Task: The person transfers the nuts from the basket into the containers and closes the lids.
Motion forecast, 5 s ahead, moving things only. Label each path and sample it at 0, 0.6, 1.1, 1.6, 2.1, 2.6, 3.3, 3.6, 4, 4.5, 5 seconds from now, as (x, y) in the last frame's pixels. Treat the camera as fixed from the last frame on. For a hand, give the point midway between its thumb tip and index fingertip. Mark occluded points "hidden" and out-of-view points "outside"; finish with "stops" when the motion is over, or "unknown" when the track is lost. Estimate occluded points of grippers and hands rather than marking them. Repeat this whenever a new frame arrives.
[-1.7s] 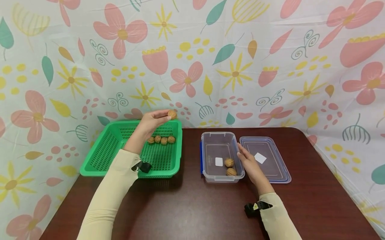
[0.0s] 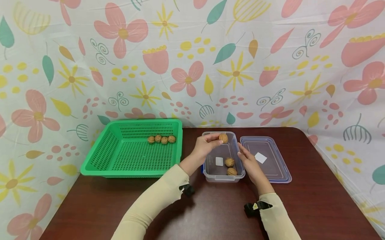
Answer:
brown walnut: (223, 138) (229, 146) (230, 149) (230, 153) stops
left hand: (229, 137) (235, 145) (236, 148) (235, 151) (235, 151) (234, 147) (238, 129) (227, 115) (203, 99) (179, 97) (163, 107)

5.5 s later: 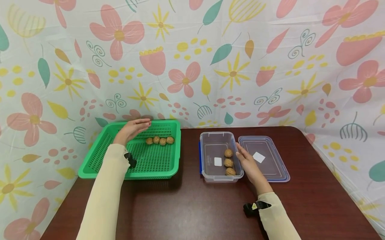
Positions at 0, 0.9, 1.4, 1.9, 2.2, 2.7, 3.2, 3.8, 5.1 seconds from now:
brown walnut: (149, 141) (148, 142) (149, 142) (147, 139) (147, 135) (149, 130) (153, 126) (159, 119) (189, 114)
left hand: (155, 122) (155, 138) (155, 140) (154, 137) (153, 134) (154, 129) (157, 124) (164, 118) (194, 112)

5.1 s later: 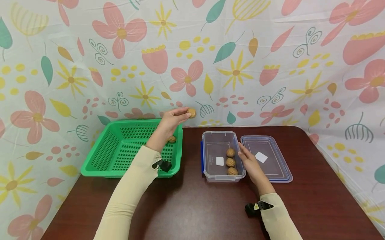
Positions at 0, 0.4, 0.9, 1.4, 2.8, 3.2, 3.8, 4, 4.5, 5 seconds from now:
brown walnut: (191, 113) (203, 115) (216, 124) (223, 132) (226, 144) stops
left hand: (196, 111) (207, 113) (221, 122) (229, 130) (232, 142) (231, 142) (231, 140) (233, 134) (230, 117) (201, 103)

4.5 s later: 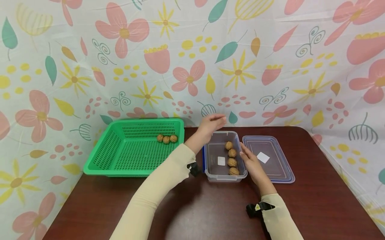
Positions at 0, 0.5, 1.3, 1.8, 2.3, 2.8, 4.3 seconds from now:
brown walnut: (160, 138) (160, 138) (160, 138) (160, 138) (160, 138) (160, 138) (162, 129)
left hand: (232, 117) (203, 103) (172, 116) (165, 128) (166, 133) (165, 137) (168, 128)

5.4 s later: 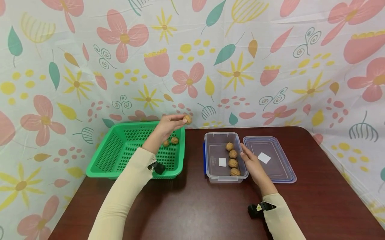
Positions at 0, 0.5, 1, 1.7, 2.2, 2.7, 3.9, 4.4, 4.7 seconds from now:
brown walnut: (188, 119) (207, 123) (220, 130) (226, 144) (226, 148) (225, 153) (221, 153) stops
left hand: (193, 118) (211, 122) (225, 131) (232, 143) (232, 147) (231, 147) (220, 115) (197, 107) (185, 109)

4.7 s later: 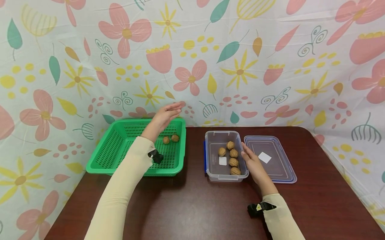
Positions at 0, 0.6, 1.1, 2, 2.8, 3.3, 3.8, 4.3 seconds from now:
brown walnut: (166, 140) (166, 140) (166, 140) (167, 141) (166, 139) (167, 133) (168, 127) (173, 122)
left hand: (187, 107) (171, 125) (170, 134) (173, 139) (173, 138) (173, 132) (174, 126) (179, 120)

